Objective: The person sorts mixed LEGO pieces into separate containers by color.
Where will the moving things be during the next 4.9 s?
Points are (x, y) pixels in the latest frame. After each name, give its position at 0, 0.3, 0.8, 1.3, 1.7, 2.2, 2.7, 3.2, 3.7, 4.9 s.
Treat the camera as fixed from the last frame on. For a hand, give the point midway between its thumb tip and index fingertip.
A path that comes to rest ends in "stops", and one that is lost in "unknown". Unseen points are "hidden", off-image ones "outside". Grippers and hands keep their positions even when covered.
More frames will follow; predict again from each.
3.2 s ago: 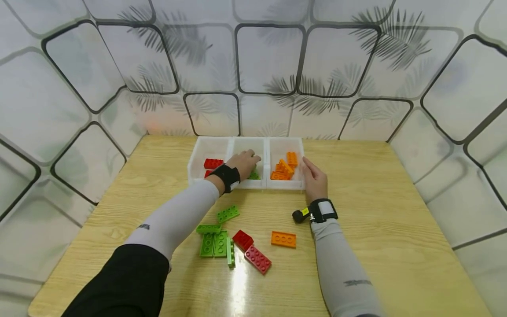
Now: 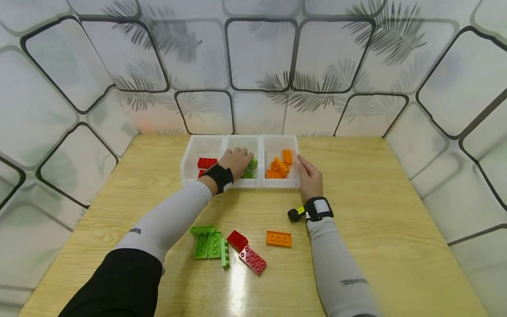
small red LEGO brick: (237, 240) (237, 240) (237, 240) (237, 240) (237, 240) (239, 239) (213, 183) (211, 164) hidden (211, 166)
left hand: (247, 161) (249, 158) (240, 159) (234, 176) (240, 232) (242, 239) (222, 191) (207, 172) (214, 168) (186, 153)

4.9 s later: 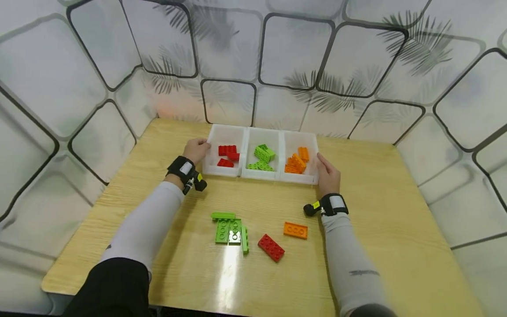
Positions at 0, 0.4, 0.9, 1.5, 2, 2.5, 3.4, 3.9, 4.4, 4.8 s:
orange LEGO brick: (295, 230) (295, 230) (295, 230) (292, 217) (304, 173) (291, 163) stops
right hand: (318, 155) (318, 155) (293, 210) (290, 220) (297, 177) (289, 157) (294, 158) (291, 160) (263, 209) (253, 242)

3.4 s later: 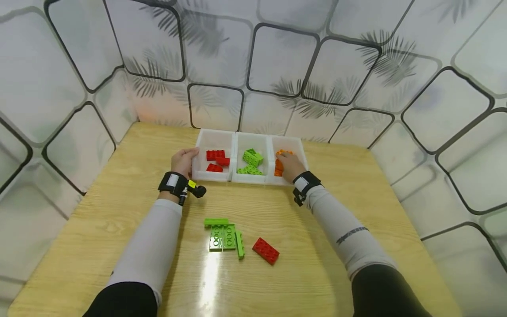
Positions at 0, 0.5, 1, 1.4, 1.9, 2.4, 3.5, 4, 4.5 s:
long red LEGO brick: (265, 251) (265, 251) (265, 251) (260, 247) (259, 227) (248, 204) hidden (202, 159) (207, 159)
right hand: (281, 162) (280, 163) (256, 212) (247, 246) (253, 225) (243, 208) (202, 157) stops

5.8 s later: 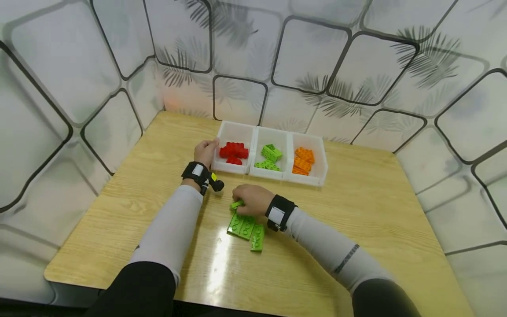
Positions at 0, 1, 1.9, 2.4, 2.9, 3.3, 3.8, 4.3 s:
flat green LEGO brick: (237, 204) (262, 180) hidden hidden hidden hidden hidden hidden
right hand: (237, 206) (266, 183) (261, 152) (258, 149) (259, 148) (242, 168) (223, 227) (225, 218)

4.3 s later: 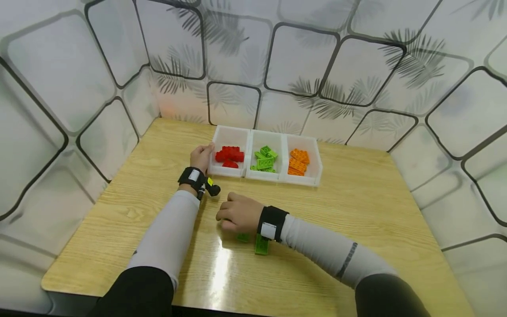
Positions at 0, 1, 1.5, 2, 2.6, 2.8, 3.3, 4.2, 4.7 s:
flat green LEGO brick: (243, 238) (243, 238) (243, 238) (243, 238) (243, 238) (243, 238) (243, 238) (242, 225) (244, 221)
right hand: (221, 221) (242, 201) (260, 156) (258, 147) (255, 147) (254, 149) (239, 197) (237, 230) (235, 224)

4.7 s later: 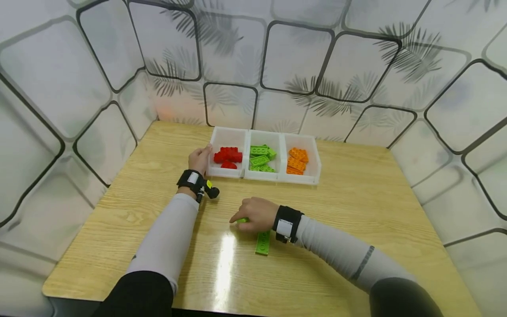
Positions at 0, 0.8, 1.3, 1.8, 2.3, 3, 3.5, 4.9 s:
flat green LEGO brick: (242, 221) (260, 157) (261, 156) stops
flat green LEGO brick: (263, 243) (263, 243) (263, 243) (263, 243) (263, 243) (263, 243) (263, 243) (265, 204)
left hand: (211, 149) (210, 150) (210, 149) (210, 149) (209, 150) (211, 149) (222, 145) (268, 207)
right hand: (234, 224) (260, 157) (259, 153) (256, 148) (282, 145) (317, 155) stops

